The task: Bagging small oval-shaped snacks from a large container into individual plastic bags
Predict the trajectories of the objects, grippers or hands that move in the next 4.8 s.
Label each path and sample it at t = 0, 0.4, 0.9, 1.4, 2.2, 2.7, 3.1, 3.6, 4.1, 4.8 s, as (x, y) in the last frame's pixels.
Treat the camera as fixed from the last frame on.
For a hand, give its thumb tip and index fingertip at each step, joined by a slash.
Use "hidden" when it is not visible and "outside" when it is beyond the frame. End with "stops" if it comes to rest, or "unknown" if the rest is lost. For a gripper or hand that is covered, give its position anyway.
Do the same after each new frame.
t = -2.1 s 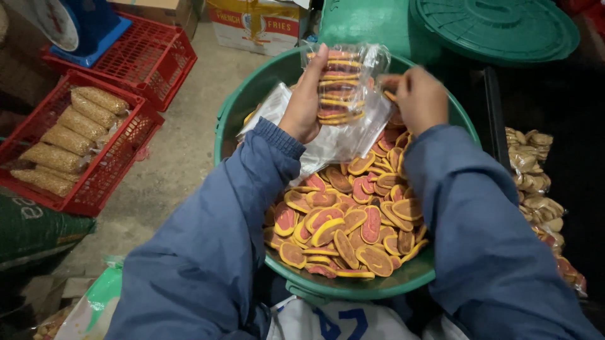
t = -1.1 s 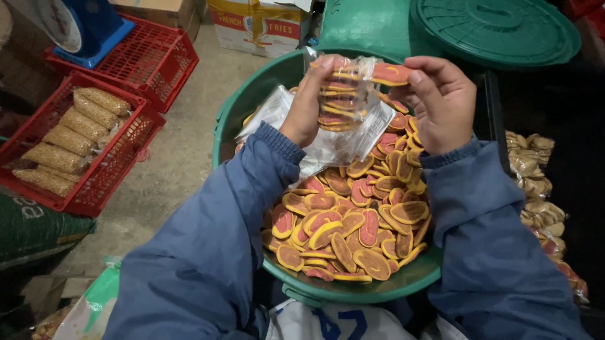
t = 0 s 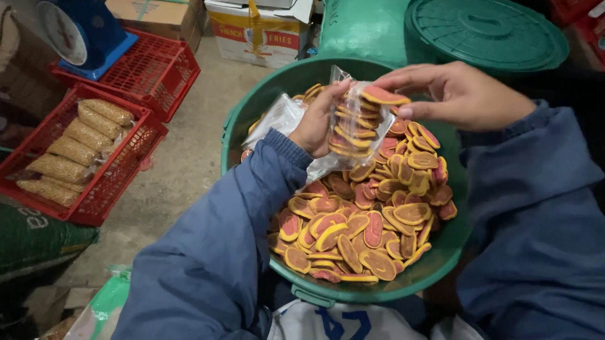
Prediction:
clear plastic bag of oval snacks: (358, 123) (360, 125) (364, 136) (366, 131) (358, 124) (359, 110) (348, 111) (333, 95) (322, 80) (336, 84)
pink and yellow oval snack: (384, 96) (373, 89) (378, 110) (376, 103) (359, 84) (348, 77) hidden hidden hidden hidden
left hand: (348, 82)/(369, 95) (348, 82)/(385, 87) (359, 91)/(386, 109) (352, 91)/(385, 109) (342, 84)/(376, 104) (333, 88)/(368, 94) (320, 81)/(326, 123) (297, 74)/(323, 88) (290, 66)/(338, 75) (303, 62)/(335, 71)
right hand: (400, 116)/(372, 91) (395, 91)/(387, 81) (380, 125)/(361, 99) (381, 95)/(384, 88) (378, 90)/(363, 68) (405, 10)/(382, 21) (397, 20)/(377, 22) (364, 24)/(369, 45) outside (338, 121)/(354, 89)

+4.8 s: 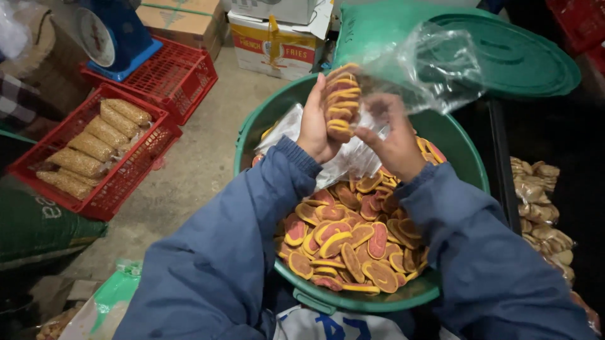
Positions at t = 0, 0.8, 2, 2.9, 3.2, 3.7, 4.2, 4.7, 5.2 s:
clear plastic bag of oval snacks: (352, 96) (367, 115) (360, 108) (358, 105) (358, 109) (354, 113) (348, 108) (351, 109) (350, 104)
pink and yellow oval snack: hidden hidden hidden (515, 64) (466, 77) (382, 82) (396, 89) (409, 96) (456, 93)
left hand: (322, 75)/(351, 85) (346, 82)/(369, 101) (335, 81)/(344, 101) (332, 79)/(342, 100) (333, 83)/(343, 107) (331, 82)/(359, 81) (320, 83)/(342, 93) stops
right hand: (352, 131)/(368, 102) (372, 120)/(378, 106) (420, 181)/(429, 156) (514, 99)/(538, 67) (492, 69)/(499, 60) (396, 78)/(394, 71) (413, 84)/(418, 86) (422, 86)/(423, 90) (480, 95)/(490, 77)

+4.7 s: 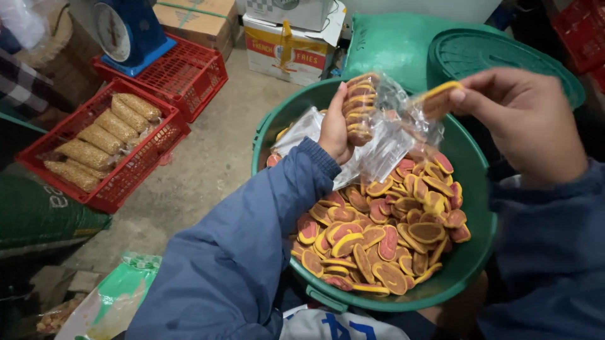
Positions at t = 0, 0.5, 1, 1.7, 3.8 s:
clear plastic bag of oval snacks: (371, 111) (370, 106) (375, 109) (383, 111) (387, 111)
pink and yellow oval snack: (436, 99) (483, 98) (468, 60) (431, 87) (396, 125)
left hand: (343, 84)/(365, 93) (343, 84)/(365, 96) (350, 86)/(373, 100) (355, 87)/(371, 111) (366, 89)/(395, 106)
right hand: (449, 90)/(449, 94) (507, 101)/(518, 85) (485, 64)/(496, 59) (452, 83)/(458, 68) (481, 5)/(475, 39)

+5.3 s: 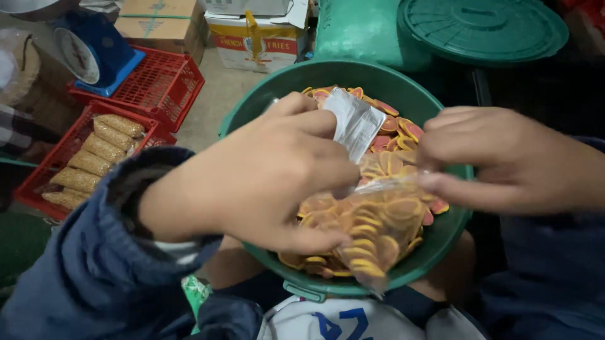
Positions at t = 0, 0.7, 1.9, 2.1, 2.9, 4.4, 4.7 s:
clear plastic bag of oval snacks: (373, 231) (363, 327) (345, 72) (347, 134) (339, 109) (350, 127) (334, 86)
pink and yellow oval snack: (386, 251) outside hidden hidden hidden hidden hidden
left hand: (350, 242)/(326, 193) (328, 310)/(296, 284) (320, 106)/(301, 105) (314, 98)/(305, 115) (339, 84)/(337, 74) (349, 90)/(355, 89) (316, 68)/(320, 79)
right hand: (420, 184)/(439, 184) (439, 299)/(462, 288) (382, 106)/(392, 100) (370, 102)/(377, 98) (356, 82)/(358, 88) (360, 92)/(353, 101) (358, 83)/(363, 86)

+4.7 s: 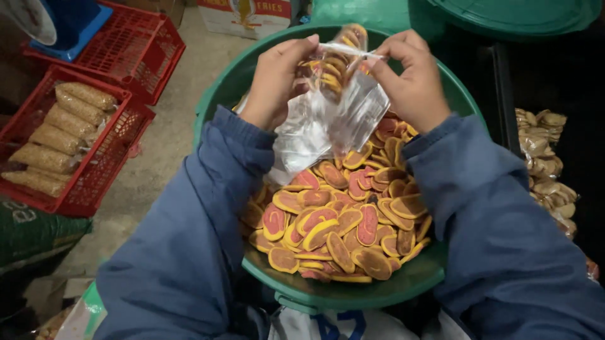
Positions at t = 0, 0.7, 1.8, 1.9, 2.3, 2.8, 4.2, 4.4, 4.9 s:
clear plastic bag of oval snacks: (340, 64) (355, 121) (345, 115) (339, 119) (341, 130) (342, 130) (349, 136) (352, 124) (375, 99)
left hand: (318, 39)/(323, 54) (364, 87)/(355, 80) (344, 87)/(342, 82) (343, 86)/(339, 80) (348, 91)/(345, 74) (349, 85)/(346, 78) (359, 100)/(354, 89) (365, 99)/(356, 94) (355, 91)/(347, 98)
right hand: (369, 61)/(375, 66) (361, 84)/(358, 84) (361, 76)/(355, 76) (350, 87)/(352, 81) (349, 90)/(354, 85) (350, 96)/(355, 92) (353, 95)/(368, 100) (368, 85)/(375, 103) (412, 57)/(406, 73)

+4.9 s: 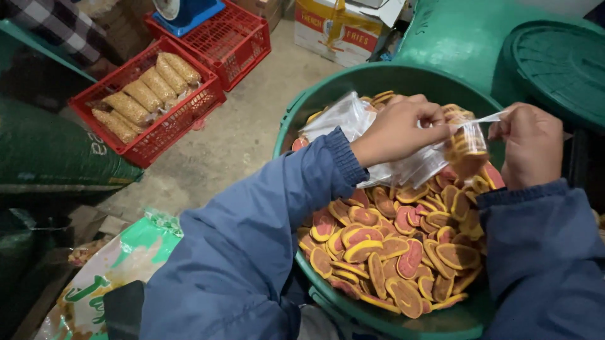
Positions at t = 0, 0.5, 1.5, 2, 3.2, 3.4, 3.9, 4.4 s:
clear plastic bag of oval snacks: (463, 142) (415, 139) (417, 152) (437, 154) (433, 143) (432, 152) (422, 161) (431, 155)
left hand: (452, 129)/(439, 133) (429, 98)/(425, 106) (434, 135)/(432, 126) (445, 136)/(452, 132) (443, 116)/(441, 124) (444, 127)/(435, 128) (436, 137)/(429, 138) (426, 137)/(418, 135)
right hand: (510, 115)/(500, 128) (440, 146)/(451, 153) (445, 132)/(440, 143) (449, 125)/(460, 125) (447, 120)/(448, 120) (448, 124)/(457, 135) (435, 137)/(452, 143) (451, 135)/(462, 141)

